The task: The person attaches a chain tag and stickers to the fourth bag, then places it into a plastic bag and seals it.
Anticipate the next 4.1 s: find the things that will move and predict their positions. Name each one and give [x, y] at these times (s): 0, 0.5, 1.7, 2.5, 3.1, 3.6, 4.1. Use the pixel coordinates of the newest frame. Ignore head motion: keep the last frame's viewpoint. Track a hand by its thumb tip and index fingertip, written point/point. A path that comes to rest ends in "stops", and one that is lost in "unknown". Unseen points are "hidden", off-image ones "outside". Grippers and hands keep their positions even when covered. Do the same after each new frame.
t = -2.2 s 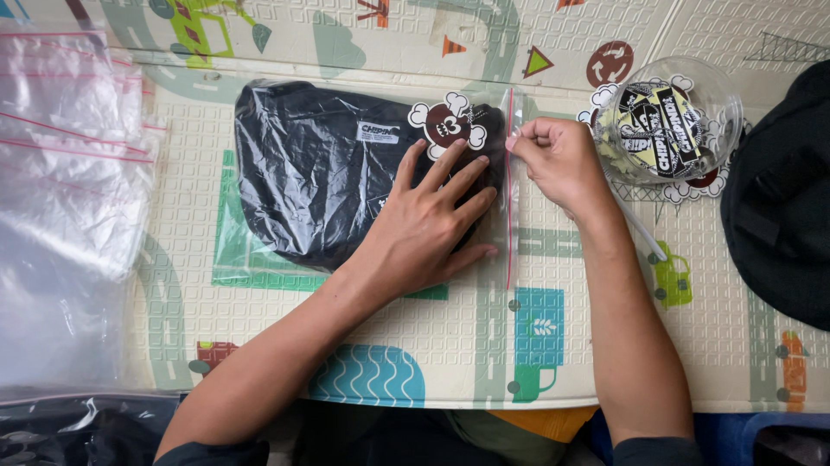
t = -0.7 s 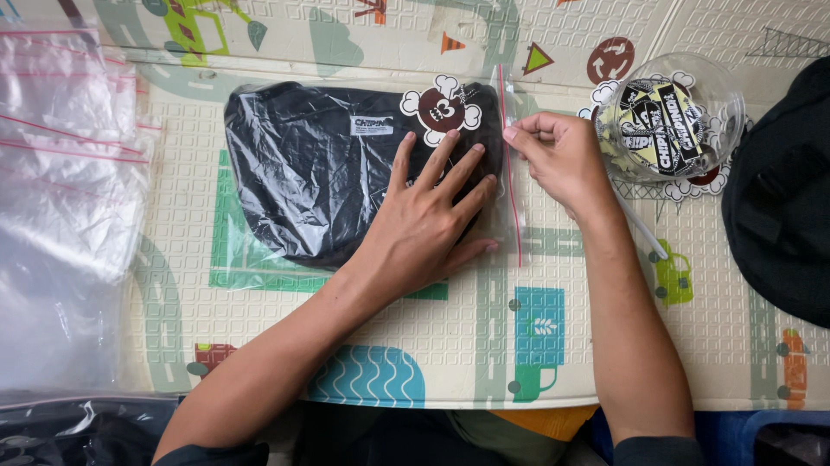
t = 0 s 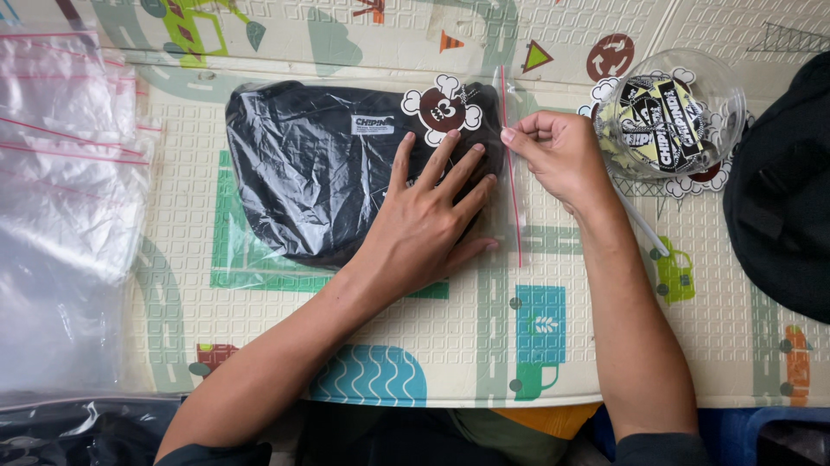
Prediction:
black pouch in clear zip bag with stickers: [367, 175] [366, 174] [369, 174] [374, 173] [388, 176] [387, 177] [378, 170]
left hand: [494, 250]/[493, 190] [495, 250]/[493, 190] [500, 249]/[493, 190] [508, 249]/[499, 190] [535, 84]/[507, 95] [544, 70]/[524, 84] [519, 33]/[497, 58]
right hand: [507, 139]/[509, 143] [516, 153]/[516, 161] [511, 150]/[523, 169] [509, 130]/[506, 132] [520, 122]/[522, 143] [523, 130]/[529, 151] [513, 133]/[521, 151]

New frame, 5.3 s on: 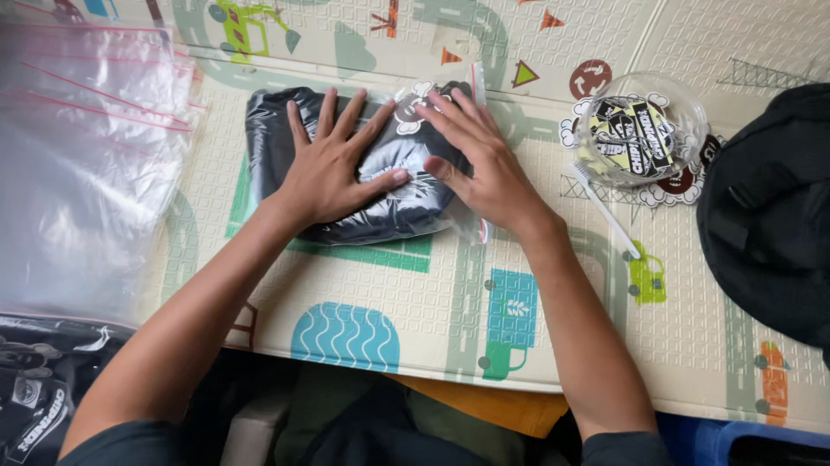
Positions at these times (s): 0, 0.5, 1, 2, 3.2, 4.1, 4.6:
left hand: [406, 183]/[395, 107] [419, 207]/[411, 124] [420, 195]/[412, 110] [421, 194]/[406, 112] [386, 201]/[370, 113] [368, 214]/[343, 124] [398, 214]/[379, 124]
right hand: [427, 172]/[417, 111] [414, 154]/[409, 107] [402, 161]/[409, 106] [393, 156]/[404, 104] [359, 181]/[372, 116] [367, 176]/[368, 128] [424, 144]/[436, 100]

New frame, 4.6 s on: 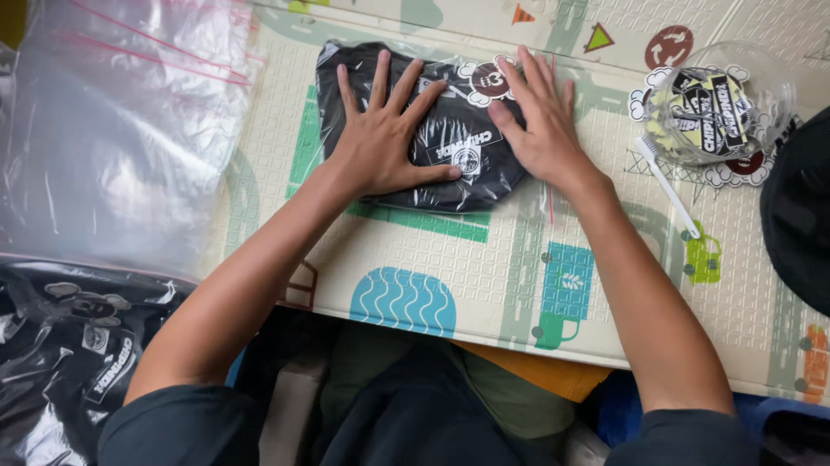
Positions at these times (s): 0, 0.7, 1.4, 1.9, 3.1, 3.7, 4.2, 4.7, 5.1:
black pouch in clear zip bag with stickers: [432, 132] [435, 130] [454, 129] [460, 119] [445, 136] [436, 133] [439, 131] [450, 134] [447, 136]
left hand: [461, 184]/[444, 87] [541, 210]/[535, 218] [547, 158]/[538, 169] [555, 118]/[546, 139] [411, 103]/[407, 46] [407, 147]/[402, 93] [372, 194]/[341, 130] [464, 164]/[452, 91] [460, 168]/[450, 92]
right hand: [494, 111]/[503, 64] [585, 123]/[587, 102] [545, 165]/[547, 162] [562, 124]/[563, 130] [415, 98]/[424, 46] [423, 138]/[431, 83] [514, 140]/[541, 96] [475, 99]/[498, 62] [457, 163]/[469, 107]

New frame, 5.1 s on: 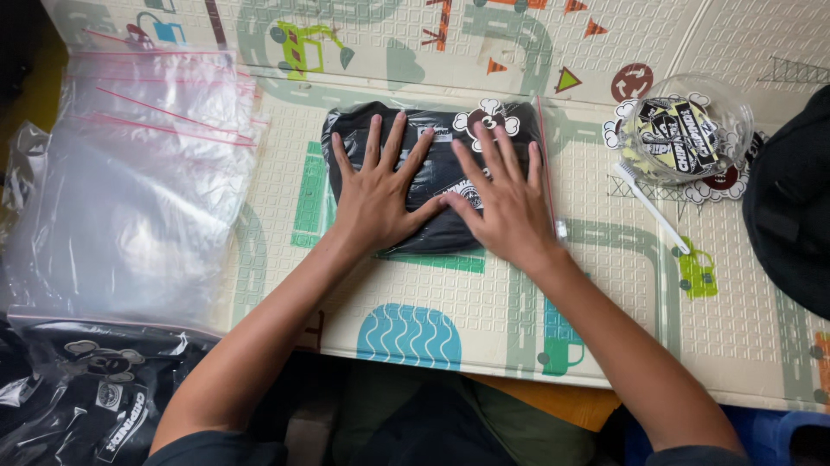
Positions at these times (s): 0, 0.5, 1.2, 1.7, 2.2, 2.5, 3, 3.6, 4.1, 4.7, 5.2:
black pouch in clear zip bag with stickers: [434, 177] [440, 176] [437, 179] [468, 160] [474, 150] [474, 177] [463, 177] [456, 184] [454, 180] [465, 180] [475, 180]
left hand: [449, 206]/[434, 139] [440, 174]/[437, 135] [516, 278]/[507, 187] [493, 170]/[493, 167] [371, 174]/[333, 127] [348, 187]/[357, 181] [401, 236]/[368, 173] [382, 157]/[354, 123] [431, 216]/[422, 158] [433, 173]/[416, 117] [532, 275]/[519, 186]
right hand: [446, 202]/[453, 151] [436, 173]/[435, 124] [515, 144]/[522, 100] [611, 112]/[580, 92] [545, 137]/[577, 94] [536, 133]/[579, 82] [512, 157]/[536, 109] [513, 148]/[535, 111] [524, 159]/[548, 110] [439, 158]/[452, 115] [576, 147]/[595, 107]

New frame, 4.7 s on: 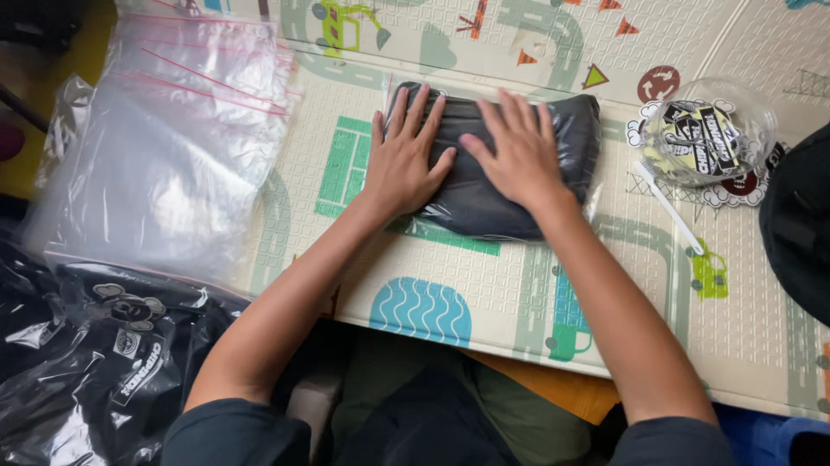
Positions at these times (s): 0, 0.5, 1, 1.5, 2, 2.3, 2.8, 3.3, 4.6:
black pouch in clear zip bag with stickers: [490, 162] [500, 162] [530, 65] [420, 217] [63, 332] outside outside outside hidden
black crescent sling bag with strap: [800, 227] [800, 227] [800, 227] hidden hidden hidden hidden hidden outside
left hand: [456, 157]/[446, 102] [546, 264]/[540, 175] [472, 84]/[476, 35] [340, 219]/[329, 196] outside outside [17, 402]/outside outside [829, 275]/outside
right hand: [465, 143]/[479, 103] [598, 143]/[621, 105] [571, 140]/[540, 152] [518, 181]/[537, 146] [241, 241]/[228, 178] [26, 282]/outside [95, 304]/[57, 287] [85, 328]/[41, 302] outside

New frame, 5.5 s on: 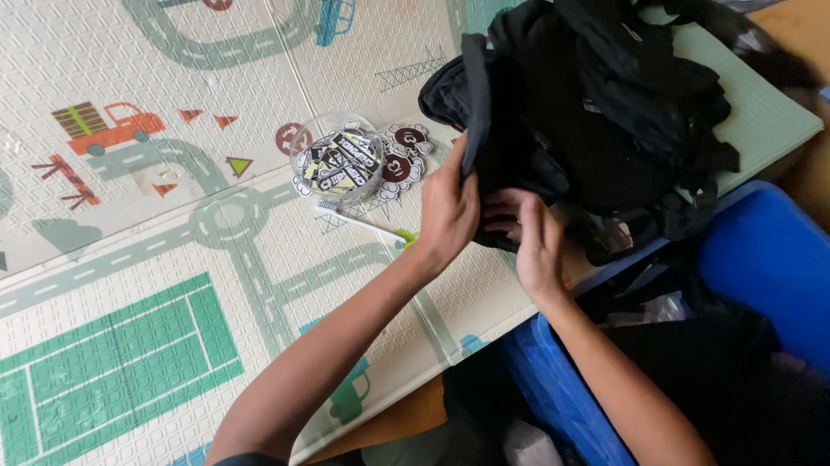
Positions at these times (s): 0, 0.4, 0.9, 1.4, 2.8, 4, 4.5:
black crescent sling bag with strap: [486, 129] [529, 118] [547, 215] [365, 349] [162, 300] [217, 305] [217, 305]
black bag with red lining: hidden hidden hidden hidden [366, 259] [549, 161] [530, 139]
left hand: [471, 178]/[481, 135] [485, 173]/[543, 151] [446, 292]/[490, 263] [406, 291]/[406, 210] [268, 324]/[256, 290] [442, 225]/[419, 164] [469, 278]/[460, 224]
right hand: [537, 207]/[499, 204] [542, 180]/[501, 166] [594, 92]/[584, 14] [183, 465]/outside [353, 279]/[333, 233] [665, 164]/[684, 122] [603, 181]/[640, 132]

